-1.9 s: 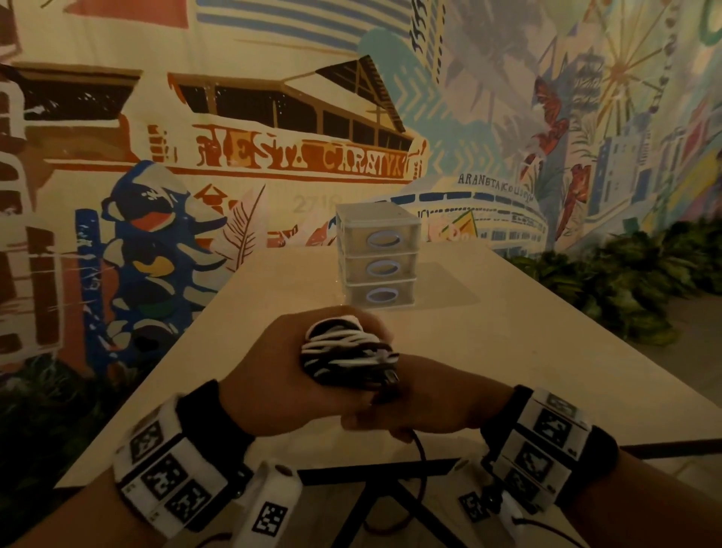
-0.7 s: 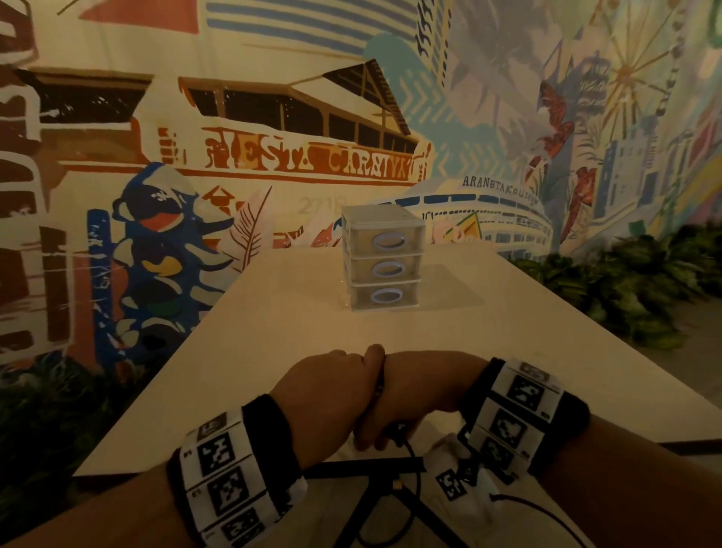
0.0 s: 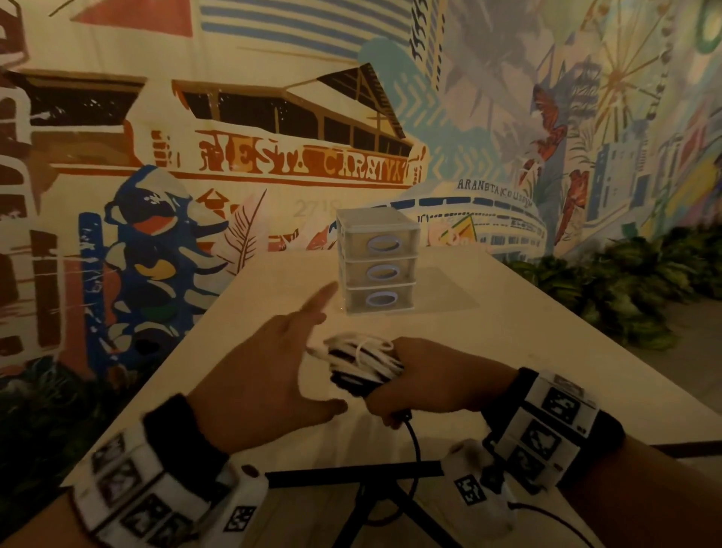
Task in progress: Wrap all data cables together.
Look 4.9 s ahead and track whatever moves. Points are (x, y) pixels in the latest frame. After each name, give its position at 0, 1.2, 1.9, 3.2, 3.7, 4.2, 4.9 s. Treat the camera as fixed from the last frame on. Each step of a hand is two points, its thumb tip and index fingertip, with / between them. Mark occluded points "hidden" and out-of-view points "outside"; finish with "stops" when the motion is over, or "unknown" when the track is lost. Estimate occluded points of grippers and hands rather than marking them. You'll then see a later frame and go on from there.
bundle of black and white data cables: (361, 364) (326, 367) (361, 393) (365, 388) (350, 363) (353, 374) (347, 385)
left hand: (355, 412)/(339, 283) (358, 385)/(352, 383) (346, 417)/(343, 389) (380, 405)/(364, 361) (363, 415)/(369, 354) (385, 401)/(391, 357) (341, 387)/(352, 362)
right hand: (362, 407)/(367, 404) (360, 393)/(359, 416) (339, 423)/(365, 417) (361, 421)/(357, 413) (364, 423)/(331, 378) (360, 413)/(337, 404) (364, 389)/(356, 396)

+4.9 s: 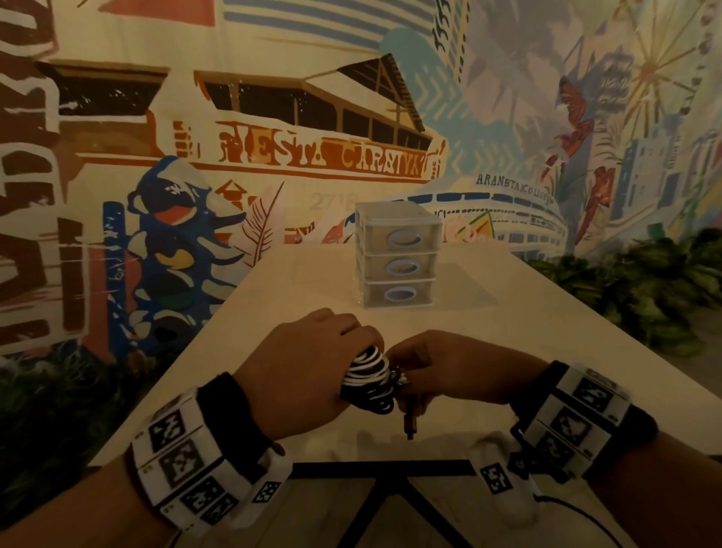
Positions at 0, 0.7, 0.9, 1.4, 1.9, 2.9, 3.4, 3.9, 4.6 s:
bundle of black and white data cables: (370, 380) (362, 345) (362, 341) (348, 346) (360, 348) (331, 306) (316, 307) (335, 330) (354, 341)
left hand: (365, 382)/(375, 356) (374, 373)/(375, 354) (377, 361)/(370, 350) (366, 371)/(365, 365) (383, 390)/(405, 343) (353, 284)/(356, 277) (346, 293)/(342, 286) (371, 319)/(374, 317) (396, 356)/(390, 344)
right hand: (387, 384)/(379, 391) (405, 373)/(377, 360) (401, 365)/(379, 360) (371, 368)/(376, 354) (384, 357)/(384, 352) (350, 381)/(367, 361) (347, 384)/(351, 383) (361, 337)/(385, 325) (376, 368)/(391, 354)

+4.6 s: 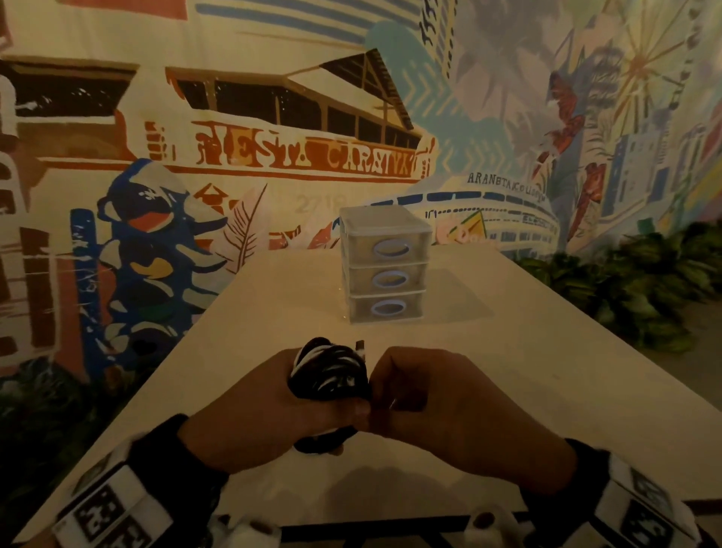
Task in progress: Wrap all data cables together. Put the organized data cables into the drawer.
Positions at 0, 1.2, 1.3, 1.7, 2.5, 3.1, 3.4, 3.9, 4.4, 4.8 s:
bundle of black and white data cables: (328, 386) (372, 147) (371, 146) (369, 149) (370, 147) (415, 220) (414, 258) (419, 248) (418, 262) (420, 246)
clear plastic drawer with blue handle: (387, 306) (387, 306) (387, 306) (387, 302) (398, 326) (403, 336) (403, 329) stops
left hand: (377, 406)/(371, 387) (362, 224)/(370, 208) (362, 226)/(369, 209) (360, 228)/(366, 209) (360, 227)/(366, 207) (406, 302)/(418, 293) (393, 324)/(405, 316) (428, 321)/(409, 297) (426, 331)/(412, 319) (422, 312)/(416, 300)
right hand: (354, 419)/(373, 401) (396, 307)/(387, 306) (399, 313)/(392, 314) (395, 304)/(390, 299) (412, 346)/(402, 344) (418, 354)/(405, 357) (417, 346)/(403, 347) (416, 352)/(404, 347) stops

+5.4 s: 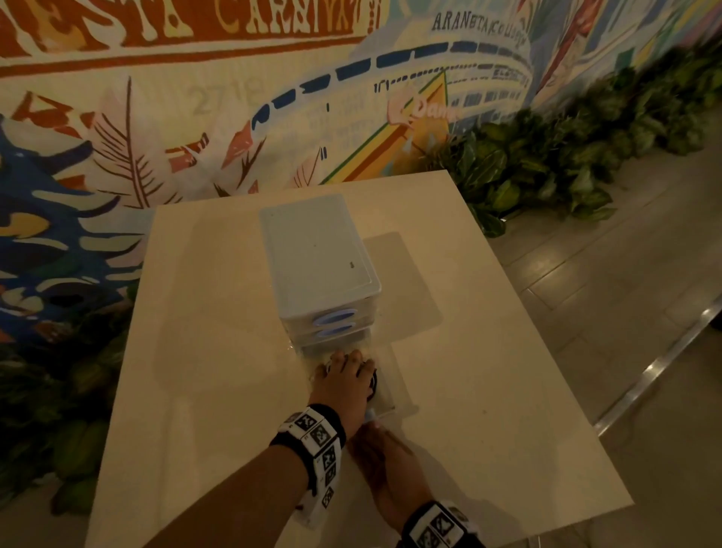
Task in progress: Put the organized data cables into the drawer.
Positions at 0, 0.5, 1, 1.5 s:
bundle of black and white data cables: (367, 384) (341, 374) stops
clear plastic drawer with blue handle: (354, 385) (351, 390) (343, 377) (338, 361)
left hand: (367, 393)/(368, 357) (353, 357)/(359, 339) (267, 290)/(259, 258) (283, 295)/(272, 264)
right hand: (365, 425)/(355, 418) (366, 424)/(355, 417) (361, 411)/(351, 401) (351, 383)/(342, 374)

